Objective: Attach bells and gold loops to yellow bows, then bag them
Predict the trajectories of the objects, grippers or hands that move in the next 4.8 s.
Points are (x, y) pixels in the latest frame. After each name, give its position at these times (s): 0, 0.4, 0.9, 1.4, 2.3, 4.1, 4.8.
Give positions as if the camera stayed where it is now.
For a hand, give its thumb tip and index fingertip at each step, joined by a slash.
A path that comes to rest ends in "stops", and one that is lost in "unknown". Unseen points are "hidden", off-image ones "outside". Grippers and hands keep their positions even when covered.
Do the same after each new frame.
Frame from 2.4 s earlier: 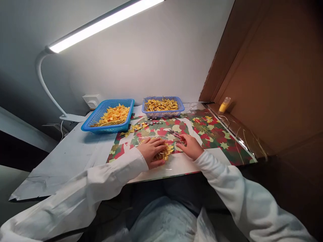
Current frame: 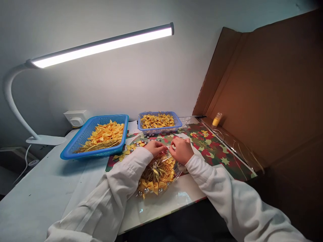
clear bag of yellow bows with bells: (156, 175) (157, 175) (157, 174) (158, 174) (157, 174) (162, 165) (163, 165)
left hand: (170, 149)/(167, 153) (169, 149)/(168, 152) (170, 149)/(168, 152) (168, 149)/(167, 152) (168, 150)/(166, 153) (159, 141)/(156, 144) (161, 141)/(156, 143)

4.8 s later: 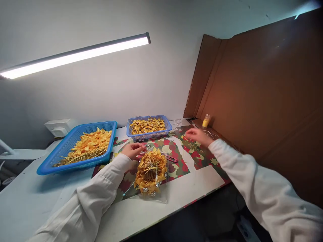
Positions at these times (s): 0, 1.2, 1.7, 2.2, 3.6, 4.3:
clear bag of yellow bows with bells: (151, 172) (144, 196) (145, 191) (133, 195) (142, 176) (139, 182)
left hand: (148, 147)/(144, 149) (109, 178)/(112, 172) (114, 182)/(117, 176) (116, 183)/(119, 175) unknown
right hand: (186, 135)/(187, 136) (170, 164)/(168, 163) (173, 171)/(171, 163) (135, 204)/(136, 189) (149, 153)/(148, 155) (149, 174)/(154, 175)

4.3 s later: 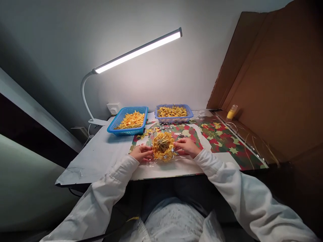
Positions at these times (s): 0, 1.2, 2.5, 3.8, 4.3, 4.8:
clear bag of yellow bows with bells: (164, 147) (171, 151) (172, 148) (171, 148) (174, 143) (175, 135)
left hand: (155, 151)/(152, 149) (158, 143)/(160, 134) (162, 135)/(159, 136) (159, 136)/(160, 134) (161, 133)/(160, 129) (158, 130)/(160, 128)
right hand: (171, 143)/(174, 145) (186, 135)/(180, 135) (178, 131)/(180, 133) (182, 131)/(179, 131) (183, 127)/(181, 129) (189, 126)/(187, 127)

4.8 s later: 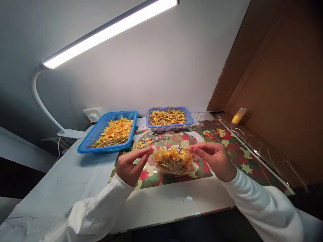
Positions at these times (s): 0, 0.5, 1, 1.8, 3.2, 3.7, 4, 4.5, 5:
clear bag of yellow bows with bells: (173, 161) (173, 160) (170, 162) (170, 174) (169, 173) (169, 172) (169, 173) (169, 174) (169, 176)
left hand: (148, 153)/(152, 149) (150, 152)/(152, 151) (148, 150)/(150, 150) (152, 155)/(152, 153) (149, 153)/(151, 150) (149, 153)/(150, 151) (148, 155)/(150, 152) (146, 155)/(150, 156) (146, 158)/(147, 161)
right hand: (193, 149)/(190, 149) (194, 149)/(190, 148) (194, 144)/(189, 144) (179, 147)/(181, 148) (183, 147)/(179, 144) (183, 147)/(180, 146) (183, 148)/(181, 147) (185, 150)/(186, 151) (188, 151)/(186, 154)

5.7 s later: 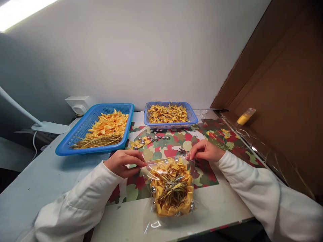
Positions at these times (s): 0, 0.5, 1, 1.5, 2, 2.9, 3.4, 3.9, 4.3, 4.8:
clear bag of yellow bows with bells: (171, 187) (171, 187) (170, 185) (172, 183) (171, 183) (169, 183) (170, 176) (178, 137) (185, 145) (224, 134)
left hand: (142, 166)/(148, 169) (146, 166)/(147, 167) (151, 160)/(153, 154) (168, 181)/(167, 157) (168, 179)/(167, 157) (141, 190)/(156, 163) (150, 174)/(156, 161) (132, 129)/(133, 138) (161, 142)/(168, 138) (107, 155)/(111, 147)
right hand: (193, 157)/(191, 160) (193, 157)/(188, 159) (184, 157)/(179, 151) (173, 176)/(167, 154) (172, 174)/(167, 154) (192, 186)/(178, 160) (185, 171)/(176, 154) (194, 130)/(189, 136) (196, 147)/(187, 150) (233, 136)/(227, 138)

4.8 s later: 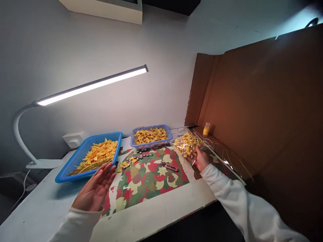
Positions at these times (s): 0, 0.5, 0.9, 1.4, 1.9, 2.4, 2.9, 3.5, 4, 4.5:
clear bag of yellow bows with bells: (187, 144) (186, 130) (172, 117) (99, 144) (105, 141) stops
empty clear plastic bag: hidden hidden (148, 132) (148, 132) (148, 132) (149, 131) (152, 123) (175, 126) (175, 130) (175, 130)
right hand: (194, 144)/(192, 147) (188, 130)/(186, 130) (177, 122)/(174, 124) (107, 138)/(107, 143) (159, 138)/(160, 133) (154, 143)/(152, 131) (155, 130)/(155, 128) (175, 122)/(175, 121) (179, 133)/(179, 131) (178, 131)/(178, 129)

